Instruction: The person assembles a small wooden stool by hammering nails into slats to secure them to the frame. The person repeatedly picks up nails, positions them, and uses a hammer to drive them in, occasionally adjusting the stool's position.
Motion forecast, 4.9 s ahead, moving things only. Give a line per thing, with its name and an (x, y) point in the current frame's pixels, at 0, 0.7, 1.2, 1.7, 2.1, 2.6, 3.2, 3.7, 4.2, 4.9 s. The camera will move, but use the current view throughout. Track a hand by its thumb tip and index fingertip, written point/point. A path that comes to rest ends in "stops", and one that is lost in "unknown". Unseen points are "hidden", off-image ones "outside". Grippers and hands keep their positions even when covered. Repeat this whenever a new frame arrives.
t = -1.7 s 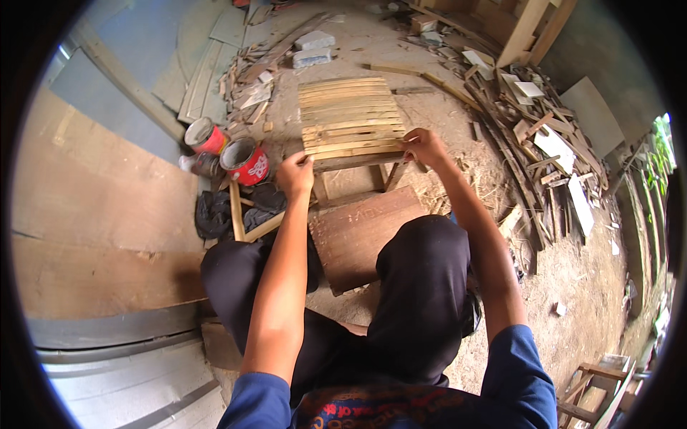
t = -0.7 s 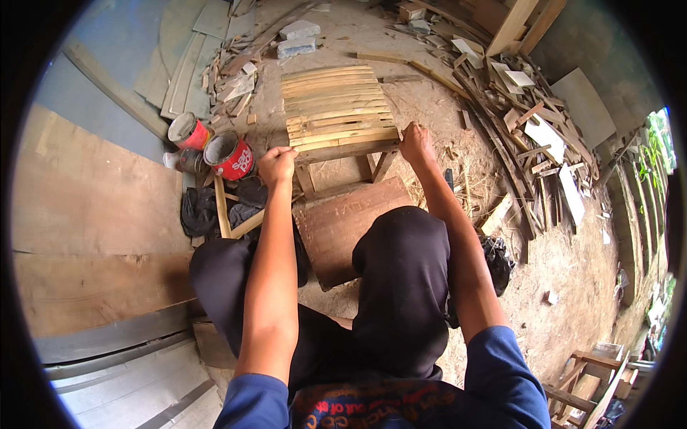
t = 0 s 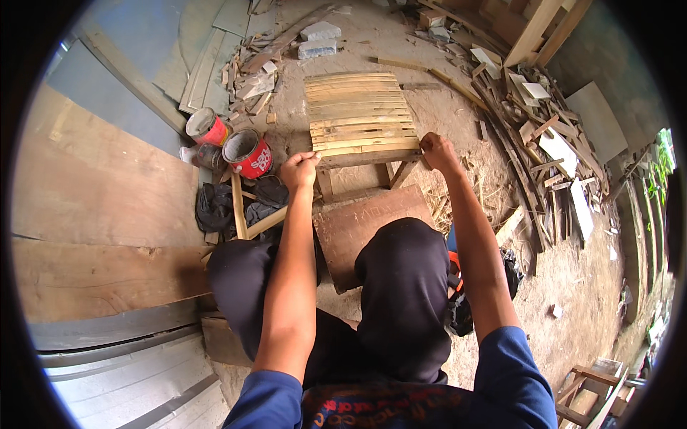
pale bamboo slat: (368, 148) (373, 149) (381, 153) (406, 117) (327, 87) (389, 132) (387, 130) (363, 164) (292, 179) (364, 147)
left hand: (319, 154)/(315, 153) (324, 152)/(317, 147) (374, 159)/(372, 147) (387, 131)/(387, 142) (324, 96)/(336, 97) (369, 142)/(368, 138) (296, 153)/(298, 157) (316, 167)/(322, 186) (349, 192)/(353, 207) (313, 150)/(310, 149)
right hand: (426, 145)/(423, 142) (427, 138)/(427, 131) (436, 155)/(430, 154) (427, 176)/(427, 172) (465, 203)/(472, 201) (414, 116)/(411, 120) (445, 133)/(439, 135) (418, 164)/(414, 167) (372, 177)/(366, 174) (415, 138)/(413, 139)

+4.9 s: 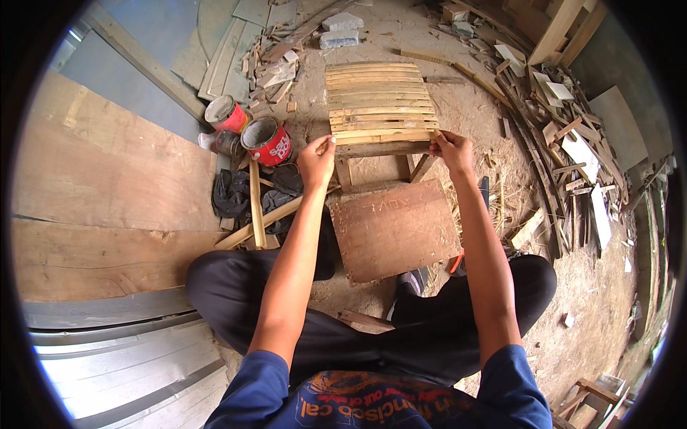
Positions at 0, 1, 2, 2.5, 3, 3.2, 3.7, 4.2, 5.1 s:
left hand: (331, 139)/(328, 137) (333, 145)/(330, 146) (333, 144)/(331, 142) (330, 144)/(329, 141) (333, 142)/(328, 141) (335, 144)/(327, 144) (332, 141)/(328, 142) (336, 128)/(316, 123) (505, 220)/(502, 216)
right hand: (435, 130)/(434, 131) (437, 139)/(438, 136) (439, 139)/(440, 139) (439, 140)/(439, 140) (438, 140)/(438, 139) (442, 141)/(442, 140) (442, 144)/(436, 138) (452, 132)/(446, 126) (506, 253)/(503, 252)

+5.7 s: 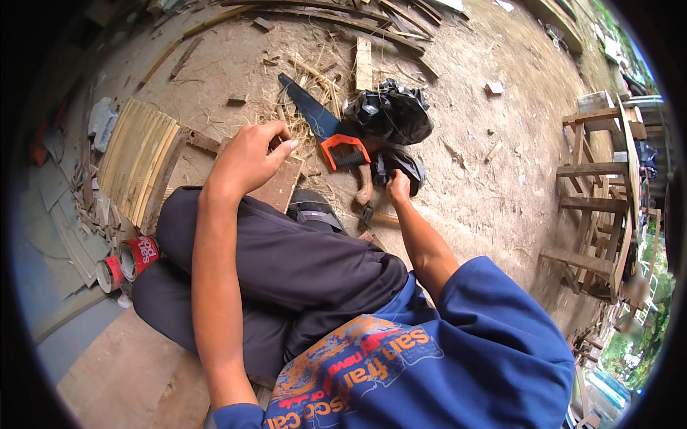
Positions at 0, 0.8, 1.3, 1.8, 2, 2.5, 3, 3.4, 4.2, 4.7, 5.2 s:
claw hammer with wooden handle: (383, 219) (383, 219) (383, 219) (383, 219) (383, 219) (396, 221) (412, 174) (414, 113) (241, 144) (207, 138) (211, 138)
small metal nail: hidden hidden (346, 133) (339, 137) (344, 143) (325, 137) (163, 128) (173, 123) (174, 123) (166, 125) (170, 121)
left hand: (292, 144)/(282, 142) (299, 152)/(290, 151) (337, 133)/(331, 124) (335, 139)/(334, 131) (336, 143)/(337, 133) (315, 142)/(316, 133) (165, 129)/(164, 128) (175, 126)/(172, 123) (174, 123)/(173, 122) (166, 126)/(165, 124) (170, 122)/(169, 121)
right hand: (390, 176)/(393, 172) (393, 168)/(396, 168) (356, 134)/(356, 126) (348, 143)/(345, 130) (364, 155)/(362, 146) (377, 220)/(379, 211) (402, 174)/(402, 169) (405, 79)/(403, 89) (219, 137)/(230, 137) (194, 130)/(199, 118) (196, 124)/(199, 117)

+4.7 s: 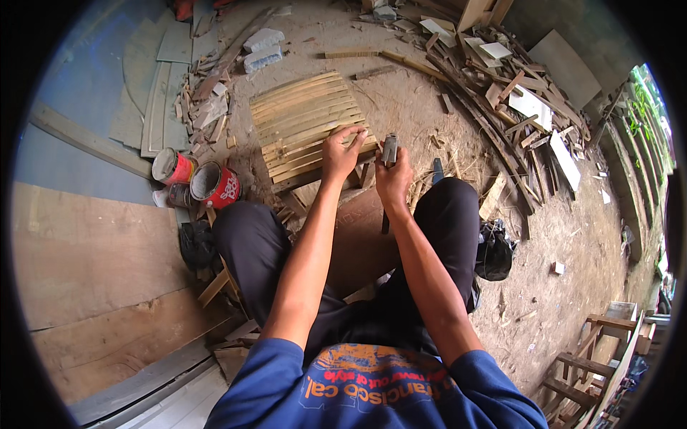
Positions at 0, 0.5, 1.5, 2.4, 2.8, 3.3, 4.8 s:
claw hammer with wooden handle: (389, 175) (390, 177) (389, 177) (389, 181) (388, 176) (403, 187) (395, 191)
right hand: (379, 156)/(389, 151) (383, 152)/(387, 150) (381, 155)/(386, 149) (382, 156)/(385, 154) (381, 159)/(387, 154) (397, 164)/(399, 160) (393, 164)/(390, 165)

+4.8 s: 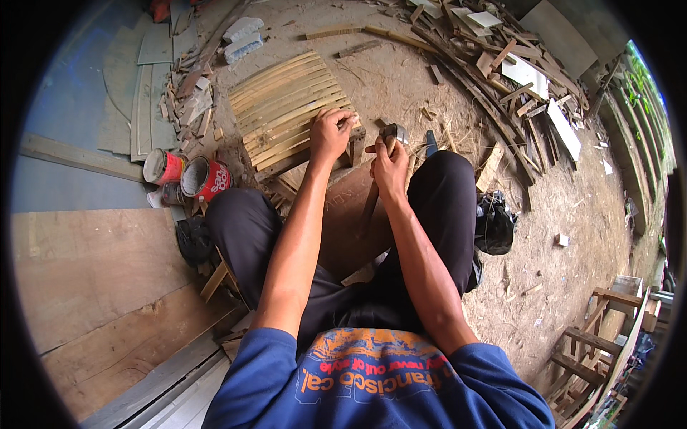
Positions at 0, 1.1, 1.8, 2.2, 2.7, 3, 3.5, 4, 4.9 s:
claw hammer with wooden handle: (383, 167) (389, 132) (385, 125) (384, 131) (387, 128) (388, 133) (392, 129) stops
right hand: (380, 140)/(377, 141) (368, 113)/(378, 113) (366, 109)/(375, 109) (365, 112)/(374, 109) (368, 111)/(377, 111) (370, 112)/(378, 113) (371, 114)/(379, 113) (380, 111)/(390, 112) (376, 112)/(381, 106)

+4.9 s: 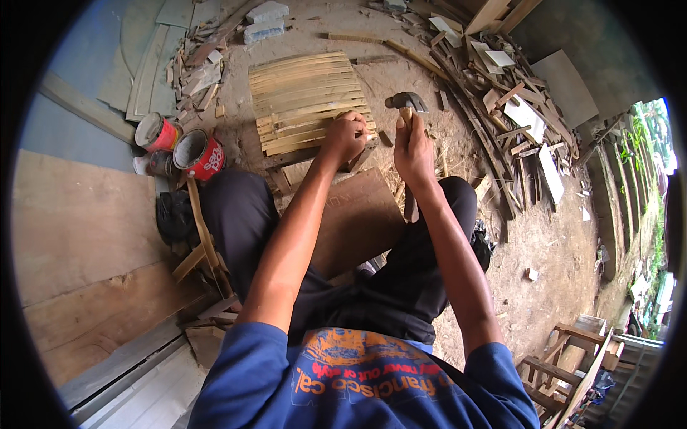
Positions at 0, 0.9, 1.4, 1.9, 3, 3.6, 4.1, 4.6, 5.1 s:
claw hammer with wooden handle: (409, 143) (406, 144) (410, 142) (407, 152) (402, 153) (386, 163) stops
left hand: (367, 137)/(365, 135) (367, 135)/(366, 135) (367, 136)/(365, 135) (357, 123)/(364, 113) (341, 117)/(354, 112) (258, 147)/(256, 144) (271, 154)/(266, 149) stops
right hand: (397, 125)/(402, 121) (393, 124)/(399, 122) (399, 127)/(404, 124) (398, 133)/(404, 137) (396, 134)/(397, 144) (378, 147)/(382, 144) stops

